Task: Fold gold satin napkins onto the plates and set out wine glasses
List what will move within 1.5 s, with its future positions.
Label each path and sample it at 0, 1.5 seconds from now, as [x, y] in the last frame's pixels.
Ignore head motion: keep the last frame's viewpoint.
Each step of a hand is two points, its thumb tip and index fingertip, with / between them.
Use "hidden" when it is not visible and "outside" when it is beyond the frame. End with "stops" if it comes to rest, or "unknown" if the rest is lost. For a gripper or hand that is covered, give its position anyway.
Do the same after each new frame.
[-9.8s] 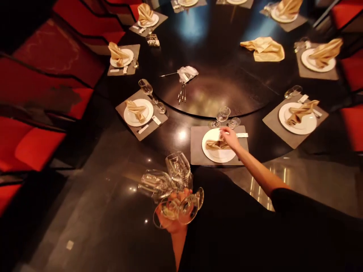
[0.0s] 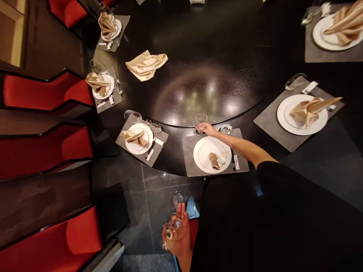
clear wine glass: [200, 124] [277, 147]
right hand: [196, 130]/[197, 129] outside/[356, 221]

